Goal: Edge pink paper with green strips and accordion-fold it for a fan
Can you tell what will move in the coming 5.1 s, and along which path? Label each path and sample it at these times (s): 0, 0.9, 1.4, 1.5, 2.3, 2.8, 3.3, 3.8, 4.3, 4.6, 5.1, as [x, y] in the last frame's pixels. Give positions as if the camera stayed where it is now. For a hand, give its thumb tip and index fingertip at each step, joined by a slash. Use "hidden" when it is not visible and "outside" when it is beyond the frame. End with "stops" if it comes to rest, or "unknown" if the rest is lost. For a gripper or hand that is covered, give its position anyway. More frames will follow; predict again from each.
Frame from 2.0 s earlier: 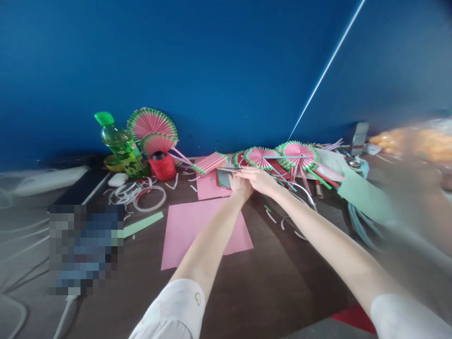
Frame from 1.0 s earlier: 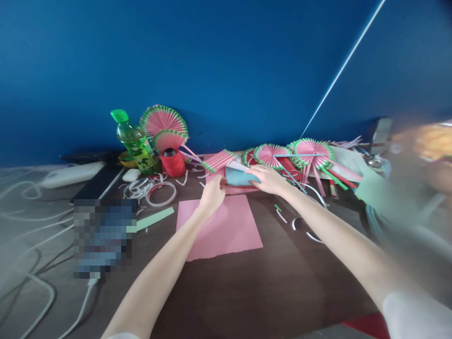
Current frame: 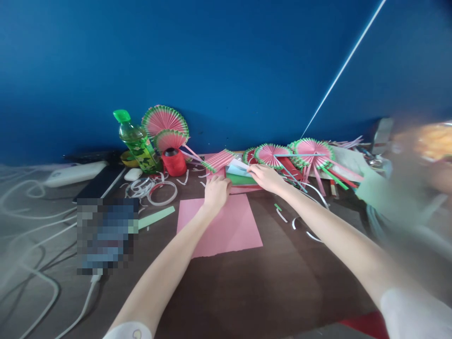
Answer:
green paper sheet: [242, 180] [251, 179] [250, 178] [254, 181] [203, 168] [205, 173] [197, 169] [171, 149] [168, 150] [179, 155] [181, 155]
scissors: hidden hidden hidden hidden [250, 171] [251, 172] [251, 161] [231, 185] [232, 193] stops
left hand: [229, 183]/[231, 186] [250, 185]/[245, 184] [248, 182]/[251, 184] [248, 189]/[251, 192] [179, 184]/[176, 185] [187, 190]/[184, 185] [184, 190]/[178, 181] [162, 178]/[154, 169] [162, 178]/[154, 164] [170, 180]/[164, 168] [171, 181]/[167, 170]
right hand: [250, 173]/[246, 174] [252, 167]/[247, 167] [253, 168]/[247, 170] [252, 169]/[246, 171] [255, 166]/[250, 165] [255, 176]/[251, 170] [254, 172]/[254, 164] [228, 195]/[225, 190] [228, 200]/[226, 194] stops

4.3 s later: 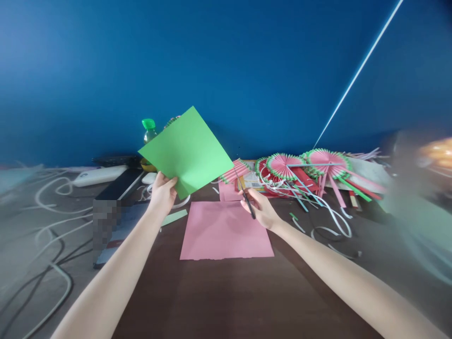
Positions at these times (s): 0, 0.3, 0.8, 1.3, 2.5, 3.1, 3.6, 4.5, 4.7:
green paper sheet: [186, 153] [196, 158] [198, 158] [199, 159] [201, 163] [203, 165] [208, 165] stops
left hand: [179, 178]/[173, 165] [186, 181]/[182, 169] [188, 182]/[184, 171] [189, 182]/[185, 171] [189, 180]/[187, 171] [191, 182]/[188, 172] [195, 184]/[191, 175] stops

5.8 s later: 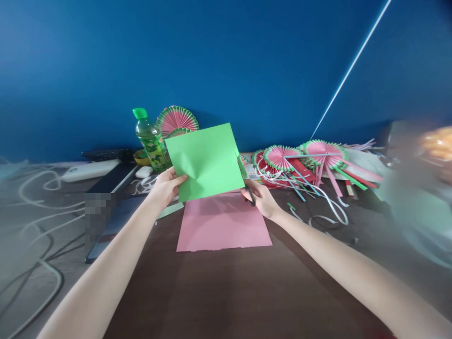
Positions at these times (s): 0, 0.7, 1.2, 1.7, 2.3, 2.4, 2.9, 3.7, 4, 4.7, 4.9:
green paper sheet: [206, 162] [208, 172] [209, 174] [208, 176] [210, 175] [211, 175] [210, 174] [211, 181] stops
left hand: [190, 177]/[188, 169] [193, 180]/[192, 170] [195, 182]/[196, 175] [195, 182]/[196, 176] [195, 182]/[197, 174] [196, 181]/[197, 174] [195, 180]/[197, 174] [196, 185]/[197, 179] stops
right hand: [240, 191]/[241, 193] [242, 194]/[243, 199] [242, 190]/[235, 190] [242, 190]/[236, 188] [244, 191]/[239, 192] [244, 191]/[238, 191] [245, 193]/[238, 191] [243, 189]/[252, 196] stops

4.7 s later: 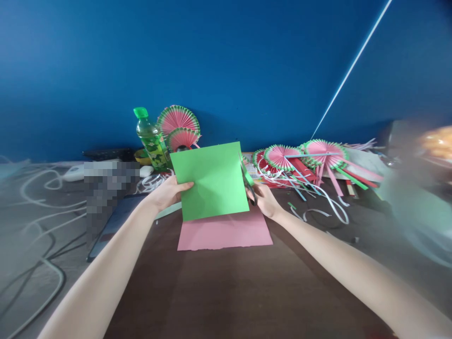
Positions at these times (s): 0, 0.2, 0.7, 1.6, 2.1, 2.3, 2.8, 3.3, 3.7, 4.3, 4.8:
green paper sheet: [211, 180] [211, 181] [211, 184] [214, 183] [215, 189] [217, 191] [216, 191] [201, 171] [184, 157] [175, 153] [178, 152]
long green paper strip: hidden hidden hidden hidden hidden hidden [254, 177] [255, 175] [239, 179] [240, 200] [237, 202]
left hand: [196, 184]/[198, 177] [196, 185]/[198, 178] [197, 187]/[199, 179] [200, 187]/[201, 181] [202, 190]/[204, 183] [202, 192]/[204, 186] [203, 191]/[205, 184] [190, 177]/[192, 170] [176, 169]/[174, 158] [171, 166]/[167, 158] [172, 166]/[170, 158]
right hand: [243, 191]/[252, 196] [242, 191]/[253, 197] [243, 190]/[255, 198] [245, 191]/[247, 196] [245, 191]/[249, 194] [245, 189]/[246, 190] [248, 190]/[256, 194] [245, 185]/[241, 185] [243, 189]/[244, 165] [267, 172]/[262, 142] [246, 190]/[241, 186]

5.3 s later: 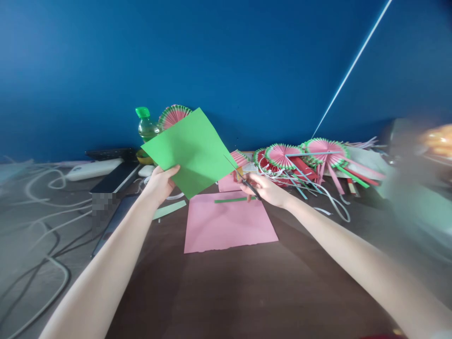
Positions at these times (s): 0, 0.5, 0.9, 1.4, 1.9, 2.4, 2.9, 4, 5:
green paper sheet: [191, 153] [190, 152] [191, 152] [191, 153] [191, 154] [191, 155] [183, 157] [202, 177] [204, 179]
scissors: [244, 178] [244, 178] [244, 178] [244, 178] [245, 179] [245, 179] [252, 185] [251, 193] [251, 195]
left hand: [182, 167]/[179, 155] [181, 167]/[179, 155] [181, 167]/[178, 155] [182, 167]/[179, 156] [181, 167]/[180, 159] [182, 168]/[181, 159] [176, 167]/[176, 159] [188, 177]/[188, 169] [190, 178]/[190, 172]
right hand: [239, 190]/[242, 188] [240, 188]/[241, 186] [239, 188]/[241, 185] [240, 188]/[242, 186] [242, 189]/[243, 187] [242, 191]/[242, 188] [252, 192]/[250, 192] [255, 203]/[252, 204] [255, 205]/[253, 206]

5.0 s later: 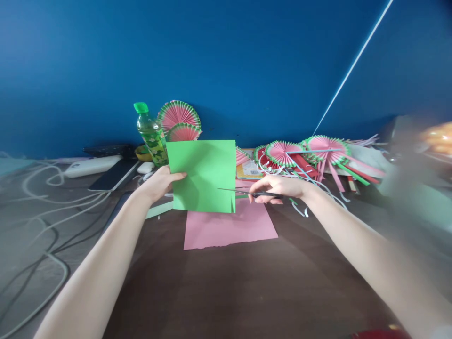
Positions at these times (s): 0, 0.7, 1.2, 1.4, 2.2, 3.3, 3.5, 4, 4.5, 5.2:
green paper sheet: [203, 176] [203, 176] [204, 177] [202, 175] [186, 163] stops
scissors: [251, 192] [252, 193] [253, 195] [253, 193] [258, 187] [247, 196] [252, 178] [258, 178] stops
pink paper sheet: [230, 221] [230, 221] [230, 221] [230, 221] [230, 221] [232, 220] [237, 222] [241, 221] [240, 222] [246, 229]
long green paper strip: [242, 197] [242, 197] [242, 197] [242, 197] [242, 197] [242, 197] [242, 197] [242, 197] [242, 197] [241, 218]
short green paper strip: hidden hidden [234, 201] [234, 198] [234, 202] [234, 202] [234, 202] [234, 202] [229, 208] [215, 224]
left hand: [189, 175]/[190, 169] [190, 175]/[191, 169] [191, 177]/[193, 170] [190, 176]/[191, 170] [179, 173]/[171, 154] [226, 199]/[226, 202] [227, 201]/[225, 205] [231, 200]/[232, 199] [232, 208]/[227, 204] [219, 223]/[217, 209]
right hand: [255, 203]/[253, 203] [257, 203]/[254, 204] [256, 204]/[254, 206] [257, 203]/[255, 204] [260, 197]/[262, 194] [243, 206]/[251, 205] [248, 188]/[252, 186] [268, 187]/[260, 174] [271, 183]/[263, 180] [251, 208]/[258, 205]

